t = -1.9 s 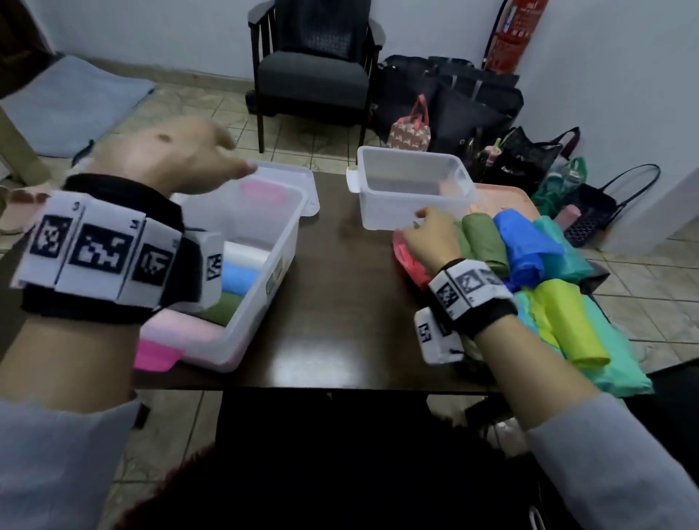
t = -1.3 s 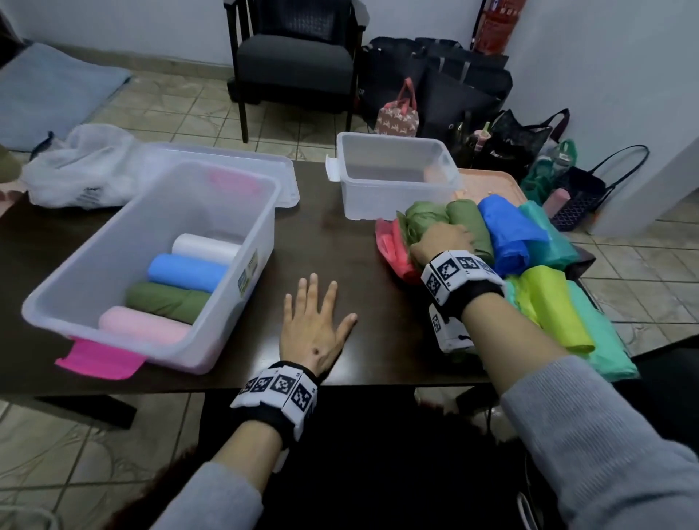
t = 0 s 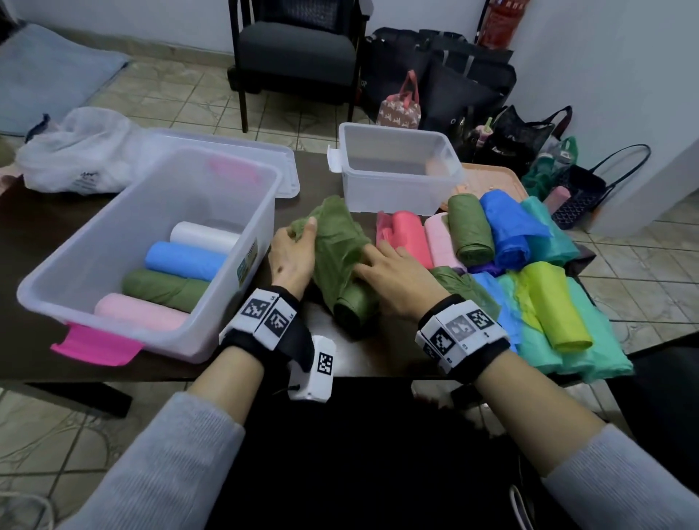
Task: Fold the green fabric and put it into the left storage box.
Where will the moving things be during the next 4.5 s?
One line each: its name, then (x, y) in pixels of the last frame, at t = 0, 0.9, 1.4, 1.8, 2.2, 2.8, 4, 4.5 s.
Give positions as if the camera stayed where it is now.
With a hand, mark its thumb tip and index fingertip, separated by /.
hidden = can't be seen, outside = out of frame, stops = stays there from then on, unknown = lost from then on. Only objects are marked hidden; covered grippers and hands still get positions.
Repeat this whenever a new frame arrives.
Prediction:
green fabric roll: (341, 262) (349, 290) (338, 292) (336, 297) (337, 284) (335, 277) (344, 288) (334, 301)
left hand: (317, 216)/(313, 235) (357, 245)/(355, 223) (351, 288)/(350, 254) (347, 289)/(350, 254) (343, 259)/(339, 265) (328, 314)/(338, 288) (331, 291)/(336, 275) (328, 296)/(333, 277)
right hand: (379, 296)/(354, 268) (351, 351)/(340, 308) (340, 357)/(326, 322) (338, 364)/(338, 319) (337, 322)/(344, 302) (346, 287)/(347, 284) (334, 310)/(335, 283) (337, 303)/(342, 288)

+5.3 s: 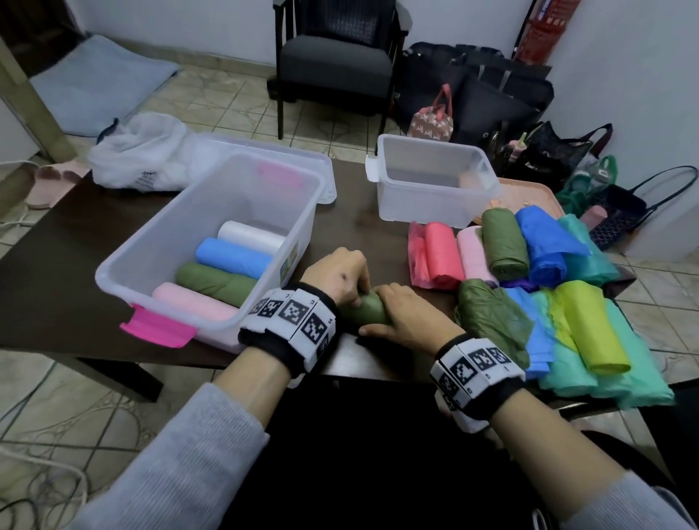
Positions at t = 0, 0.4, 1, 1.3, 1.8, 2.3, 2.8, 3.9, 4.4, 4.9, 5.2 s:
green fabric roll: (366, 309) (365, 278) (246, 148) (238, 186) (235, 185) (259, 217) stops
green fabric roll: (494, 318) (494, 318) (494, 318) (494, 318) (494, 318) (494, 318) (494, 318) (399, 327) (377, 301) (366, 276) (367, 291)
clear storage box with pink latches: (218, 248) (218, 248) (208, 254) (178, 245) (184, 250) (222, 245) (235, 249) (218, 249) stops
left hand: (355, 299)/(369, 285) (233, 150)/(226, 153) (193, 168)/(197, 190) (169, 161)/(180, 185) (167, 161)/(180, 181) (191, 160)/(195, 178) (203, 189)/(190, 196) (396, 364)/(386, 308) (338, 280)/(358, 273) (358, 314)/(355, 272) (340, 268)/(343, 271)
right hand: (356, 331)/(372, 295) (354, 297)/(370, 278) (240, 177)/(266, 133) (236, 211)/(260, 175) (254, 190)/(245, 177) (262, 180)/(249, 169) (291, 214)/(289, 230) (388, 299)/(426, 293) (428, 315)/(416, 312) (397, 300)/(375, 261) (392, 319)/(392, 277)

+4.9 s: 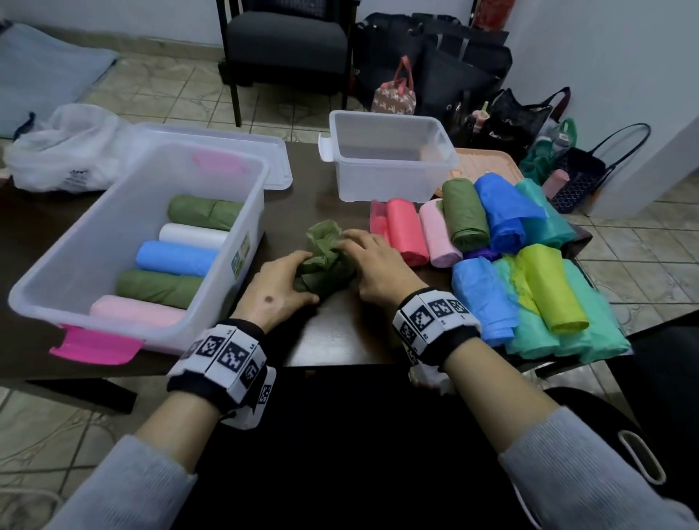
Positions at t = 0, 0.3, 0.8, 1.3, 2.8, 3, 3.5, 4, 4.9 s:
green fabric roll: (324, 260) (327, 275) (321, 268) (345, 275) (346, 278) (341, 283) (335, 286) (331, 288) (330, 262)
left hand: (321, 301)/(315, 258) (297, 255)/(301, 257) (315, 255)/(293, 265) (297, 153)/(298, 152) (324, 212)/(308, 199) (355, 281)/(348, 254) (349, 291)/(347, 251) (345, 288)/(346, 250) (334, 296)/(335, 279)
right hand: (361, 282)/(335, 244) (357, 302)/(354, 259) (335, 331)/(326, 292) (359, 343)/(341, 319) (358, 340)/(336, 317) (356, 338)/(332, 317) (333, 355)/(321, 326) (340, 355)/(325, 318) (339, 281)/(340, 288)

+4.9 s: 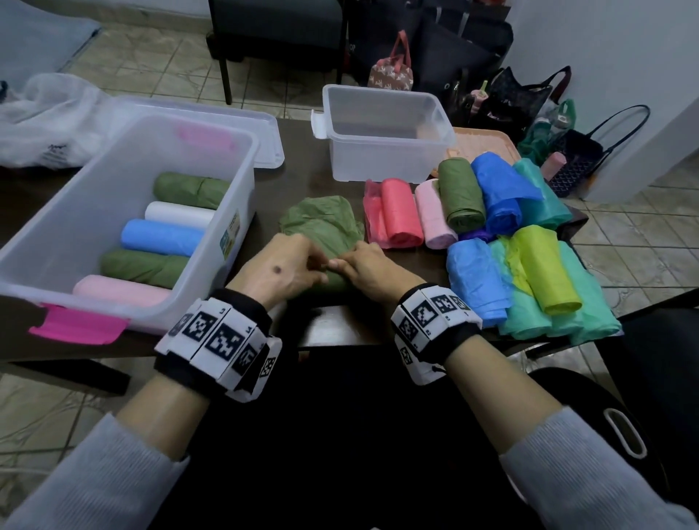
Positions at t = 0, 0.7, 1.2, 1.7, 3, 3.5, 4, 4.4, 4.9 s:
green fabric roll: (322, 240) (322, 245) (333, 260) (338, 250) (328, 280) (324, 283) (289, 211) (86, 192) (98, 297)
clear storage box with pink latches: (140, 225) (140, 225) (140, 225) (140, 225) (140, 225) (140, 225) (140, 225) (135, 227) (118, 202)
left hand: (327, 276)/(328, 259) (316, 299)/(326, 263) (326, 311)/(328, 268) (325, 285)/(323, 270) (312, 299)/(319, 263) (310, 295)/(320, 263) (83, 136)/(63, 101) (7, 246)/(32, 257) outside/(9, 285)
right hand: (332, 262)/(334, 270) (332, 290)/(332, 257) (330, 298)/(337, 281) (334, 288)/(333, 264) (326, 315)/(328, 255) (312, 305)/(326, 274) (269, 207)/(284, 201) (48, 190)/(97, 185) (60, 298)/(92, 263)

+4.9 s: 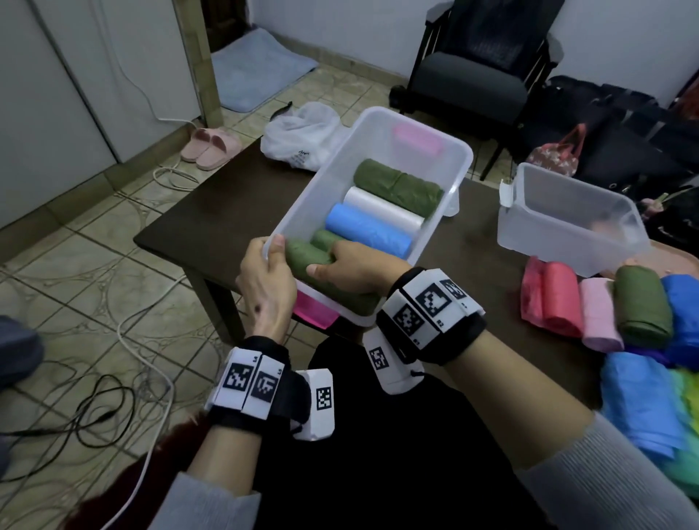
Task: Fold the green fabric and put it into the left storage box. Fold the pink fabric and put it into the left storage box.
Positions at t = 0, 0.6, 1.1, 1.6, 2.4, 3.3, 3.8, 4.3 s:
green fabric roll: (322, 273) (353, 254) stops
coral pink fabric roll: (555, 296) (555, 296) (555, 296) (555, 296) (495, 313) (474, 309) (474, 318) (475, 321)
left hand: (272, 233)/(279, 243) (279, 228)/(284, 237) (294, 211)/(294, 219) (316, 207)/(278, 195) (469, 325)/(473, 308) (495, 272)/(472, 265) (481, 314)/(492, 295) (479, 319)/(495, 297)
right hand: (308, 265)/(322, 246) (378, 211)/(383, 170) (423, 223)/(412, 226) (451, 241)/(453, 233) (520, 311)/(504, 302) (479, 363)/(482, 319) (478, 372)/(471, 326) (479, 372)/(477, 334)

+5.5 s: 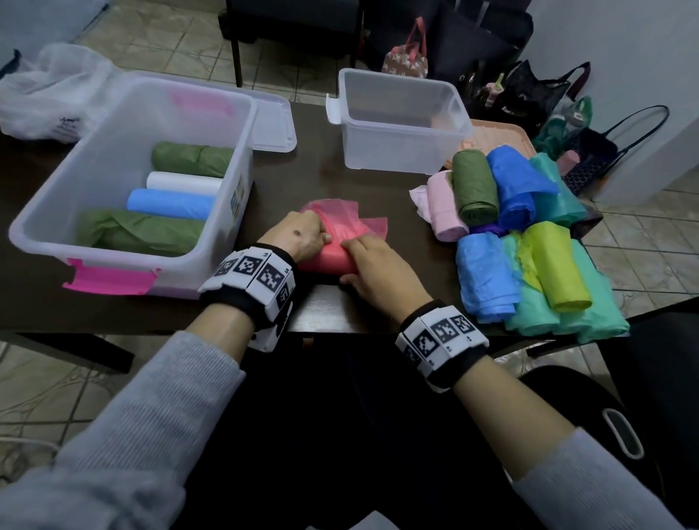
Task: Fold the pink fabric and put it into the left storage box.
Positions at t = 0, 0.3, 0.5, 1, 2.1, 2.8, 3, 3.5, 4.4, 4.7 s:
green fabric roll: (140, 232) (140, 232) (140, 232) (140, 232) (140, 232) (140, 232) (140, 232) (140, 232) (112, 256) (125, 256)
coral pink fabric roll: (341, 236) (338, 240) (332, 254) (328, 267) (228, 159) (67, 163) (70, 204) (93, 210) (69, 206) (69, 206)
clear storage box with pink latches: (149, 187) (149, 187) (149, 187) (149, 187) (149, 187) (116, 169) (119, 161) (120, 157) (115, 154) (116, 154)
left hand: (328, 235)/(318, 246) (338, 258)/(333, 241) (323, 266)/(323, 244) (326, 249)/(326, 250) (9, 173)/outside (1, 226)/(54, 236) (9, 229)/(60, 234) (19, 232)/(63, 231) (22, 220)/(65, 241) (21, 217)/(70, 232)
right hand: (338, 278)/(343, 244) (341, 265)/(345, 254) (339, 272)/(344, 246) (317, 301)/(336, 235) (222, 126)/(240, 162) (83, 184)/(129, 154) (91, 223)/(132, 196) (107, 221)/(141, 194) (128, 265)/(109, 240) (91, 225)/(96, 203)

